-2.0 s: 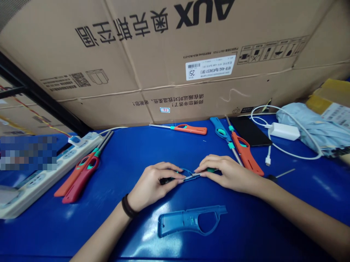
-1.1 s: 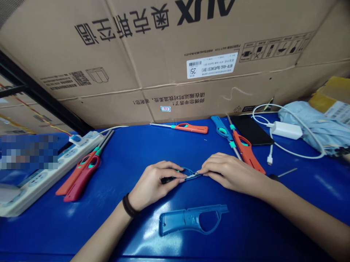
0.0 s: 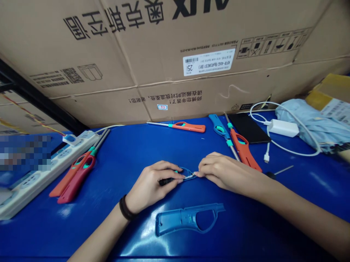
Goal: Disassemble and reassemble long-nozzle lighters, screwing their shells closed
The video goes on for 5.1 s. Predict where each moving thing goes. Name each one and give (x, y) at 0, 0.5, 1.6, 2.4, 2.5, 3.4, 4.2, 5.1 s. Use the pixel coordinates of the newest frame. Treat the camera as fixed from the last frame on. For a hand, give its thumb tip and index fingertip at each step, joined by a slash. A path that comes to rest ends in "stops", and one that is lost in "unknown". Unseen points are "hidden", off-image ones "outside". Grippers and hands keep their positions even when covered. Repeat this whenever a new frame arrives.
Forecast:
left hand: (181, 180)/(188, 180) (180, 180)/(187, 169) (179, 184)/(181, 168) (181, 181)/(182, 168) (182, 180)/(183, 169) (185, 184)/(191, 170) (187, 186)/(195, 178) (180, 186)/(188, 168)
right hand: (203, 174)/(200, 182) (201, 177)/(199, 178) (199, 177)/(194, 177) (197, 175)/(195, 177) (197, 176)/(195, 178) (197, 183)/(198, 183) (193, 186)/(194, 185) (197, 182)/(199, 184)

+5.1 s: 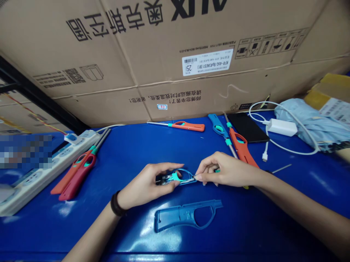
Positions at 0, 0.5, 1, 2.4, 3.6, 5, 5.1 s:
blue lighter body with metal nozzle and green collar: (184, 177) (185, 177) (185, 178) (187, 172) (183, 185) stops
left hand: (178, 183)/(186, 166) (180, 183)/(188, 167) (182, 181)/(188, 168) (196, 175)/(191, 183) (189, 165)/(199, 186) (192, 170)/(200, 191) (194, 173)/(200, 191)
right hand: (195, 180)/(197, 181) (195, 181)/(197, 182) (198, 183)/(196, 184) (210, 153)/(209, 150) (212, 142)/(213, 146) (210, 147)/(206, 138) (210, 147)/(206, 139)

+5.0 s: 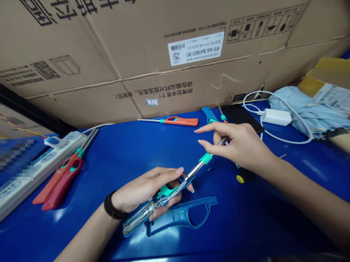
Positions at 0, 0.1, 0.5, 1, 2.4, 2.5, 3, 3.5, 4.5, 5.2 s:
blue lighter body with metal nozzle and green collar: (175, 188) (175, 188) (176, 186) (176, 166) (179, 170) (179, 170) (177, 168) (177, 163) (179, 161) (180, 156)
blue plastic lighter shell half: (180, 215) (180, 215) (180, 215) (180, 215) (180, 215) (180, 215) (180, 215) (180, 215) (180, 215) (193, 225)
left hand: (185, 169)/(194, 191) (186, 172)/(193, 190) (190, 175)/(188, 188) (185, 167)/(185, 171) (180, 178)/(185, 169) (181, 178)/(186, 168) (185, 177)/(184, 166) (179, 170)/(182, 154) (181, 168)/(181, 149) (192, 258)/(191, 216)
right hand: (203, 143)/(198, 133) (203, 143)/(198, 134) (202, 143)/(198, 135) (191, 150)/(193, 142) (185, 167)/(185, 162) (185, 166)/(185, 162) (187, 158)/(186, 154) (190, 150)/(188, 149) (188, 146)/(189, 148) (194, 140)/(196, 143)

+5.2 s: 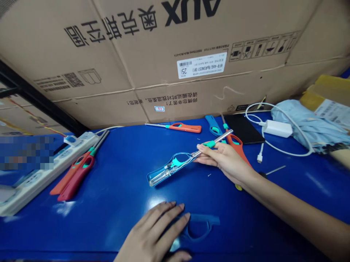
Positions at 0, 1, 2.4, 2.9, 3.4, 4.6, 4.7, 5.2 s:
blue lighter body with metal nozzle and green collar: (183, 160) (192, 153) (190, 153) (189, 152) (186, 160) (179, 184) (181, 183) (178, 183)
blue plastic lighter shell half: (191, 226) (179, 158) (175, 157) (175, 156) (177, 166) (163, 202) (165, 202) (161, 199)
left hand: (189, 256)/(190, 217) (186, 167)/(185, 146) (180, 165)/(178, 149) (179, 163)/(178, 146) (180, 167)/(175, 173) (194, 177)/(189, 191) (195, 176)/(190, 191) (190, 170)/(186, 191)
right hand: (197, 146)/(198, 148) (201, 144)/(198, 147) (201, 143)/(199, 146) (203, 141)/(203, 144) (198, 147)/(198, 148) (188, 167)/(191, 163) (189, 166)/(191, 162) (188, 157)/(195, 173)

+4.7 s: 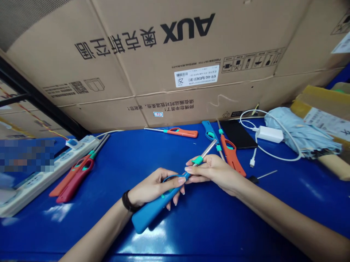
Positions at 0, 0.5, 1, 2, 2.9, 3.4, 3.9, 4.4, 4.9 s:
blue lighter body with metal nozzle and green collar: (175, 186) (172, 186) (173, 185) (185, 172) (185, 174) (184, 175) (183, 174) (195, 174) (192, 175)
blue plastic lighter shell half: (159, 204) (155, 201) (156, 199) (177, 176) (182, 176) (179, 179) (175, 180) (183, 182) (182, 180)
left hand: (188, 179)/(184, 194) (183, 173)/(179, 194) (185, 170)/(183, 192) (181, 179)/(181, 175) (176, 181)/(182, 176) (173, 191)/(178, 175) (174, 187)/(179, 177) (190, 185)/(194, 187) (191, 184)/(187, 172)
right hand: (183, 170)/(186, 166) (181, 160)/(189, 176) (180, 165)/(192, 183) (187, 160)/(200, 173) (186, 163)/(200, 174) (188, 162)/(201, 173) (187, 158)/(201, 170) (197, 148)/(214, 164) (194, 155)/(211, 170)

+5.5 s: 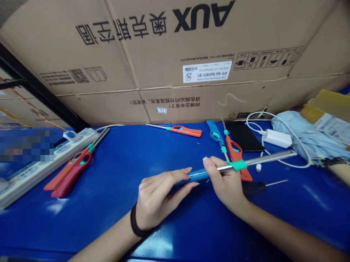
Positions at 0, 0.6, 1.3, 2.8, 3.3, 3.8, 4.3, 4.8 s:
blue lighter body with metal nozzle and green collar: (199, 175) (195, 172) (190, 183) (183, 173) (181, 179) (183, 177) (183, 182) (185, 182)
blue plastic lighter shell half: (193, 177) (190, 174) (180, 195) (169, 191) (169, 196) (170, 202) (169, 205) (170, 206)
left hand: (192, 187)/(190, 179) (185, 182)/(189, 177) (197, 186)/(194, 182) (188, 166)/(195, 178) (186, 165)/(202, 178) (197, 174)/(201, 186) (196, 175)/(201, 194) (198, 180)/(200, 196)
right hand: (202, 160)/(219, 177) (199, 159)/(212, 176) (192, 163)/(209, 177) (194, 159)/(190, 159) (193, 164)/(192, 164) (193, 158)/(193, 160) (198, 155)/(196, 156) (197, 164)/(201, 158)

